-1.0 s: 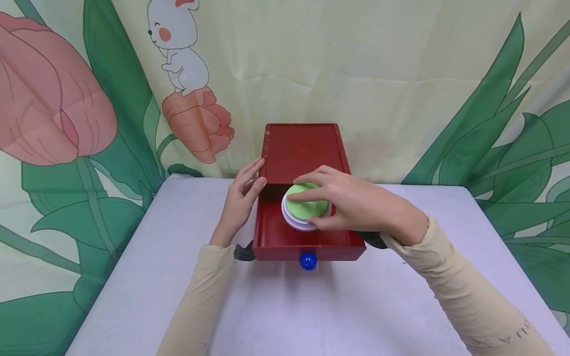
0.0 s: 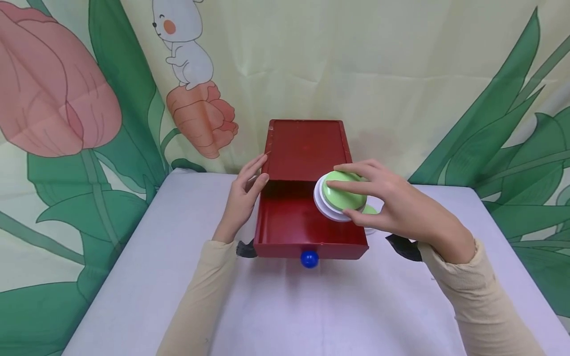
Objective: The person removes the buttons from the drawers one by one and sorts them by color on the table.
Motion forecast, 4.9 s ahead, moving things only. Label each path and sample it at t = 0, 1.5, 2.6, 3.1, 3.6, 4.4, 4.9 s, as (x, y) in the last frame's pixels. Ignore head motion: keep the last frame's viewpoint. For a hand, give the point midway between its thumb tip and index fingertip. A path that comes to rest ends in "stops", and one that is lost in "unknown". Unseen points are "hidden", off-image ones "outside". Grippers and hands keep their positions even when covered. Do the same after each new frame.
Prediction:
green button with white base: (340, 196) (387, 194) (394, 210) (395, 213) (400, 217) (397, 221) (396, 221)
right hand: (342, 202) (390, 200) (396, 213) (397, 215) (400, 217) (396, 221) (395, 221)

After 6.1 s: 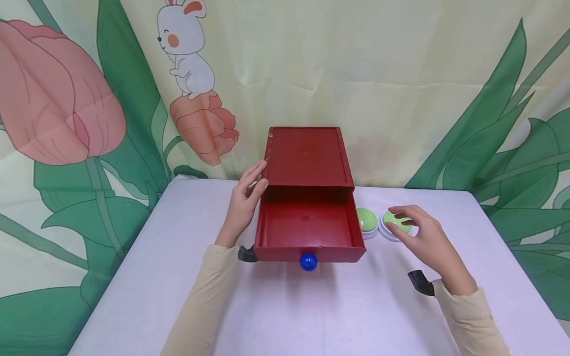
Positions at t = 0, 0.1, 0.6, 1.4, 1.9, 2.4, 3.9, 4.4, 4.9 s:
right hand: (391, 220) (390, 221) (386, 228) (376, 246) (361, 255) (345, 263) (307, 271) stops

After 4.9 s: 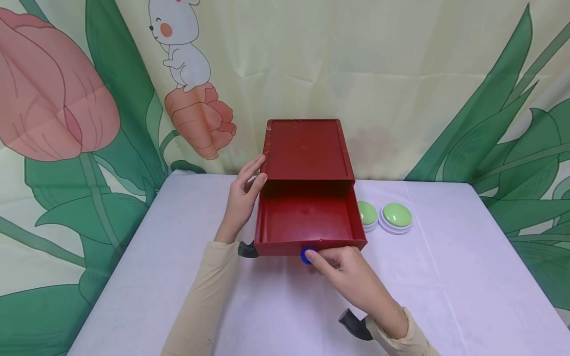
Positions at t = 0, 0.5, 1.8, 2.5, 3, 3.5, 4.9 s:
red drawer with blue knob: (308, 228) (308, 224) (306, 204) (305, 197) (305, 192) stops
right hand: (306, 263) (306, 256) (303, 225) (303, 212) (303, 205) (303, 200) (311, 216)

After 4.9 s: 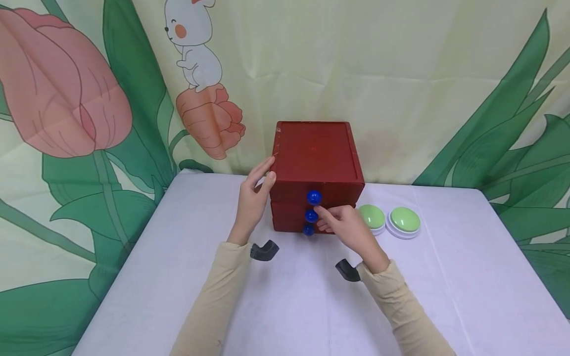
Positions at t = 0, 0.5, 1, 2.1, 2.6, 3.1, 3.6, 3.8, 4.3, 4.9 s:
red drawer with blue knob: (310, 213) (310, 213) (311, 214) (313, 222) (313, 225) (314, 227) (314, 230) (315, 231) stops
right hand: (319, 218) (313, 221) (311, 222) (311, 237) (312, 243) (312, 247) (312, 253) (312, 255) (312, 260) (310, 264)

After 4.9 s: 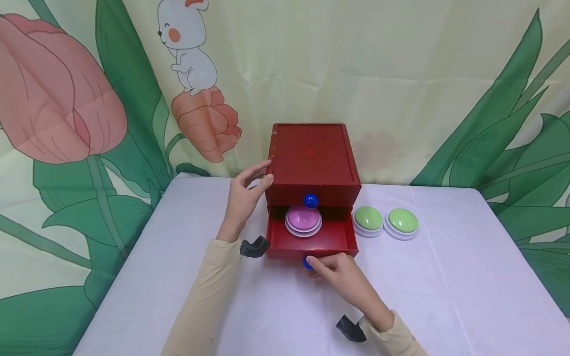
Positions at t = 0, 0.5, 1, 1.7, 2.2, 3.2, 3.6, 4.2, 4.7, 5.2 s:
red drawer with blue knob: (312, 238) (311, 241) (311, 244) (311, 249) (312, 252) stops
right hand: (308, 267) (308, 271) (308, 275) (310, 285) (309, 289) (317, 289) (322, 283) (329, 266) (327, 254) (321, 245)

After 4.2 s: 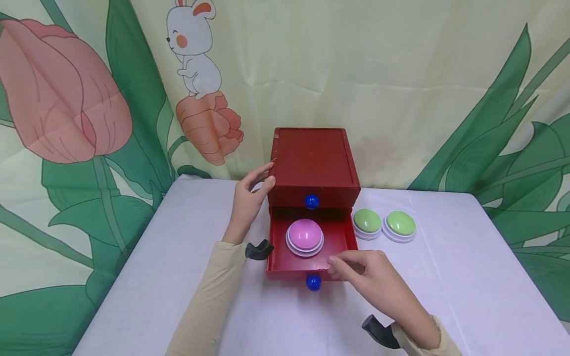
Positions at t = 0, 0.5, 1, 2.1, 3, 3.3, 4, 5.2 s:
pink button with white base: (305, 237) (305, 237) (305, 237) (305, 237) (304, 235) (303, 234) (304, 233) (320, 231)
right hand: (330, 264) (328, 253) (322, 245) (320, 235) (311, 238) (307, 238) (307, 238) (323, 237)

